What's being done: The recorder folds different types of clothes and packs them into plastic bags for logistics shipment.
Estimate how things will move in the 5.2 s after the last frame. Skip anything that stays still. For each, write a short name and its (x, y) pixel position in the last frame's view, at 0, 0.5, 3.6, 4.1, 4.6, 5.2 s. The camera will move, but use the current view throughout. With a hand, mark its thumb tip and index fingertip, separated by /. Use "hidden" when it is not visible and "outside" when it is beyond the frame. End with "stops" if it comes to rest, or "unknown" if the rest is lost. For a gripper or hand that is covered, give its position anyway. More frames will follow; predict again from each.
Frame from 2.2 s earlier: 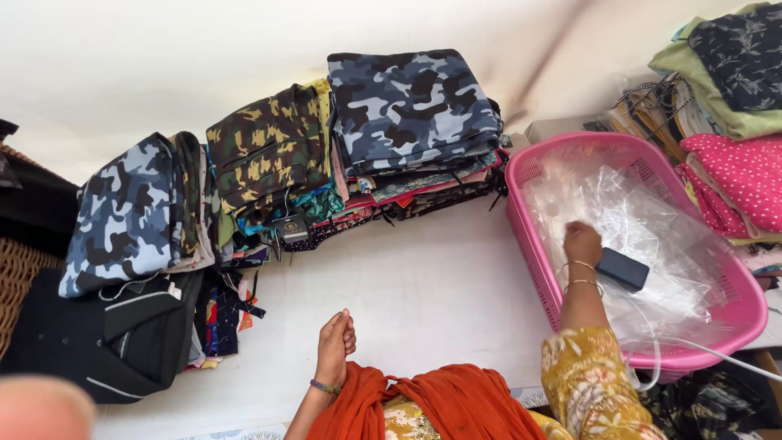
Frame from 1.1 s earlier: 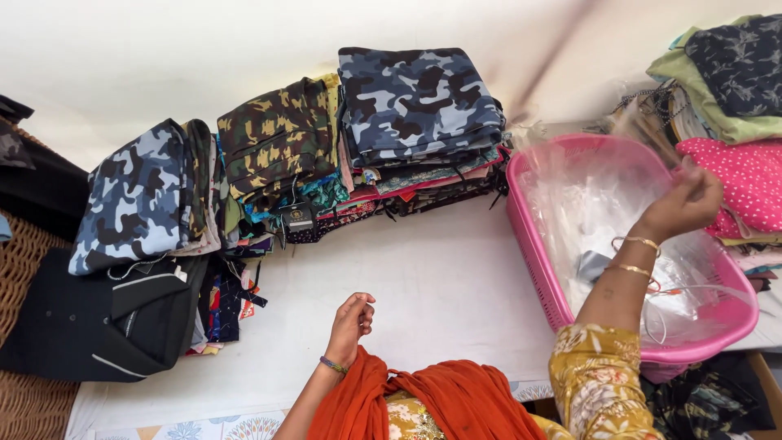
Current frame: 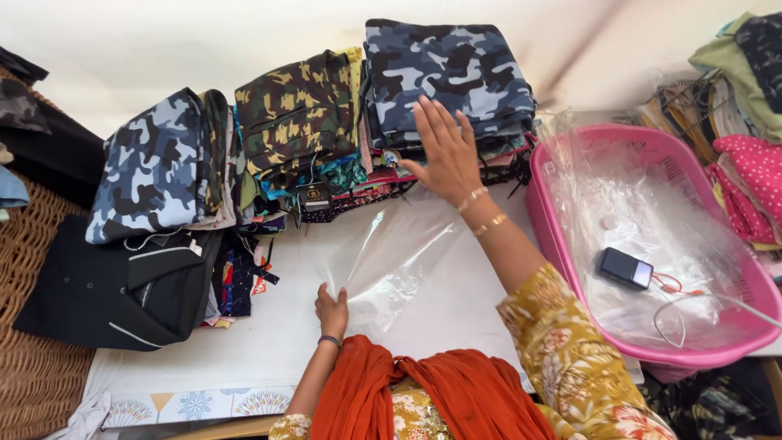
blue camouflage garment: (446, 76) (484, 31) (458, 252) (461, 275) (442, 280) (459, 285)
left hand: (343, 290)/(323, 284) (359, 285)/(319, 267) (95, 297)/(121, 277) (414, 262)/(409, 239) (425, 306)/(412, 301) (359, 303)/(362, 281)
right hand: (401, 156)/(416, 107) (515, 33)/(504, 29) (605, 368)/(607, 357) (483, 307)/(490, 300) (464, 303)/(484, 279) (473, 311)/(471, 301)

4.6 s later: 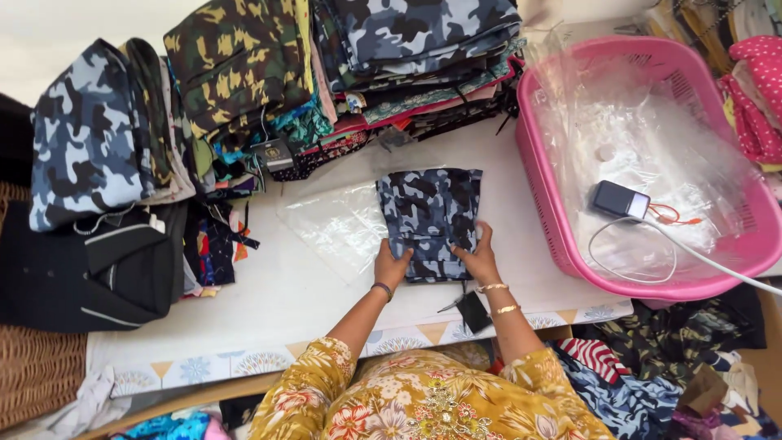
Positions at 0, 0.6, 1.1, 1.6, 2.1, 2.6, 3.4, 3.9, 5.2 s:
blue camouflage garment: (430, 222) (446, 227) (452, 224) (451, 239) (445, 253) (428, 230) (472, 233) (503, 207) (404, 292)
clear plastic bag: (342, 222) (354, 196) (367, 203) (351, 207) (356, 206) (354, 214) (365, 204) (282, 191) (332, 209)
left hand: (413, 249)/(400, 243) (345, 245)/(349, 223) (376, 249)/(369, 231) (393, 243)/(386, 235) (398, 249)/(402, 235) (423, 262)/(427, 253) (395, 254)/(397, 254) (271, 236)/(279, 230) (382, 240)/(381, 240)
right hand: (452, 246)/(476, 221) (460, 255)/(460, 244) (474, 255)/(472, 242) (482, 275)/(479, 262) (474, 287)/(469, 275) (422, 304)/(441, 253) (508, 273)/(510, 251) (518, 252)/(531, 237) (443, 308)/(434, 288)

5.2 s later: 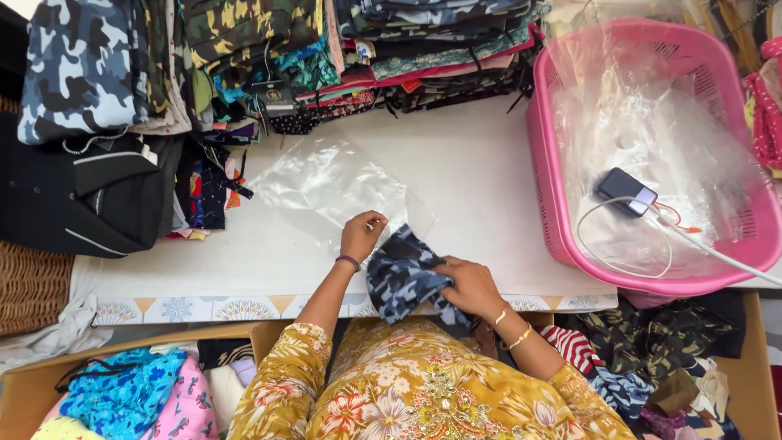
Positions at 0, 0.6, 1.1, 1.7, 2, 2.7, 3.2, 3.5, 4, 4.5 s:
blue camouflage garment: (407, 276) (405, 248) (395, 238) (390, 224) (389, 222) (356, 238) (332, 229) (317, 219) (358, 210) (353, 202)
clear plastic bag: (332, 189) (354, 189) (364, 203) (369, 204) (370, 201) (341, 227) (342, 227) (340, 225) (373, 227) (362, 218)
left hand: (383, 222)/(382, 221) (402, 237)/(406, 229) (408, 246)/(411, 232) (406, 254)/(409, 237) (406, 256)/(409, 240) (403, 260)/(403, 238) (404, 259)/(405, 240) (375, 222)/(366, 214) (390, 213)/(385, 183) (371, 298)/(371, 271)
right hand: (445, 292)/(437, 271) (422, 263)/(424, 250) (419, 278)/(414, 261) (431, 263)/(420, 249) (383, 239)/(390, 202) (369, 265)/(348, 256) (373, 264)/(353, 244) (367, 246)/(356, 215) (453, 240)/(453, 235) (434, 228)/(425, 222)

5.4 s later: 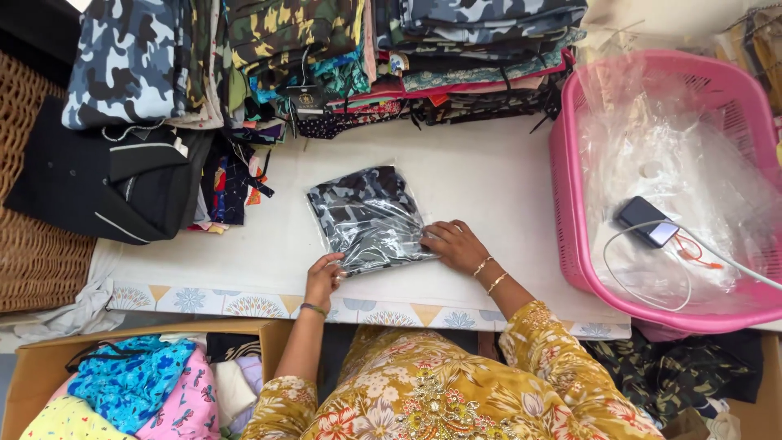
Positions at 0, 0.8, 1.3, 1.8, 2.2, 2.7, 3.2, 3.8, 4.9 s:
blue camouflage garment: (367, 220) (394, 254) (246, 286) (173, 282) (170, 283) (171, 275) stops
blue camouflage garment: (489, 15) (489, 15) (489, 15) (489, 15) (489, 15) (489, 15) (489, 15) outside outside
clear plastic bag: (367, 222) (394, 254) (246, 286) (174, 282) (170, 283) (172, 275) stops
clear plastic bag: hidden hidden hidden hidden hidden (699, 61) (399, 211) (391, 229) (391, 229)
left hand: (335, 266)/(342, 256) (352, 233)/(348, 232) (208, 300)/(152, 316) (119, 301)/(66, 312) (210, 273)/(173, 271) (278, 242)/(262, 232) (359, 232)/(349, 216) (316, 255)/(313, 227) (401, 215)/(412, 201)
right hand: (439, 257)/(422, 239) (422, 214)/(433, 193) (437, 220)/(436, 208) (433, 217)/(432, 210) (495, 165)/(497, 152) (636, 134)/(652, 153) (441, 251)/(417, 232) (420, 14)/outside outside

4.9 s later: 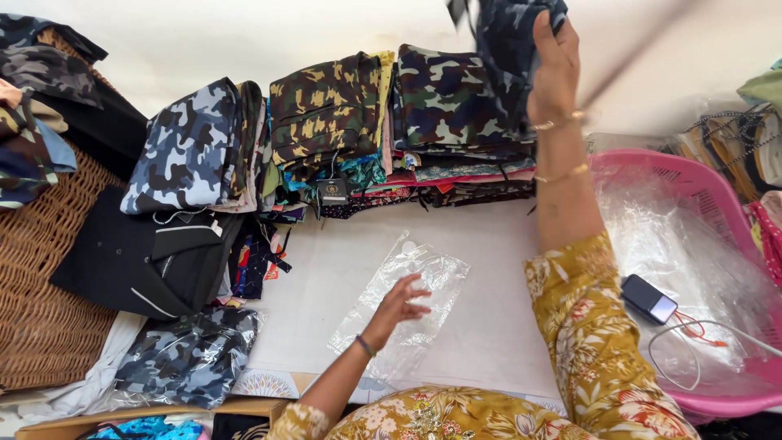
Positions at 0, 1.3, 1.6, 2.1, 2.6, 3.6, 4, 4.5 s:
blue camouflage garment: (516, 49) (432, 284) (453, 289) (481, 314) (483, 307) (514, 306) (514, 309) (448, 340)
clear plastic bag: hidden hidden hidden (607, 227) (592, 243) (393, 299) stops
left hand: (409, 288)/(418, 276) (411, 306)/(394, 290) (448, 350)/(447, 318) (581, 235)/(606, 229) (566, 223)/(577, 215) (422, 327)/(417, 318) (400, 299)/(398, 298) (396, 313)/(404, 305)
right hand: (546, 15)/(527, 11) (446, 308)/(440, 284) (438, 310)/(455, 314) (469, 313)/(481, 309) (472, 311)/(486, 308) (501, 311)/(517, 319) (499, 313)/(518, 321) (481, 354)/(463, 339)

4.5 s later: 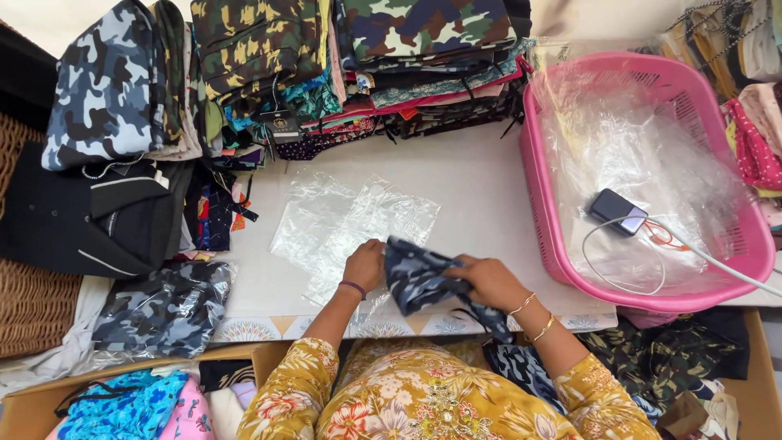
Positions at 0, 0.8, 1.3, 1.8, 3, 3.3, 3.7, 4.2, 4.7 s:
blue camouflage garment: (430, 279) (421, 271) (409, 234) (413, 231) (382, 181) (380, 182) (375, 211) (377, 213) (387, 227)
clear plastic bag: (376, 244) (379, 244) (391, 218) (398, 210) (391, 200) (389, 200) (378, 222) (377, 219) (385, 231)
left hand: (379, 257)/(387, 247) (411, 246)/(414, 236) (432, 259)/(439, 246) (397, 275)/(403, 255) (371, 262)/(382, 232) (389, 248)/(403, 236) (359, 292)/(372, 271) (359, 272)/(359, 257) (371, 258)/(378, 244)
right hand: (465, 288)/(446, 275) (446, 293)/(439, 283) (424, 268)/(426, 236) (419, 289)/(412, 275) (444, 258)/(440, 248) (486, 245)/(476, 226) (438, 257)/(428, 247) (417, 219)/(418, 217) (422, 243)/(421, 226)

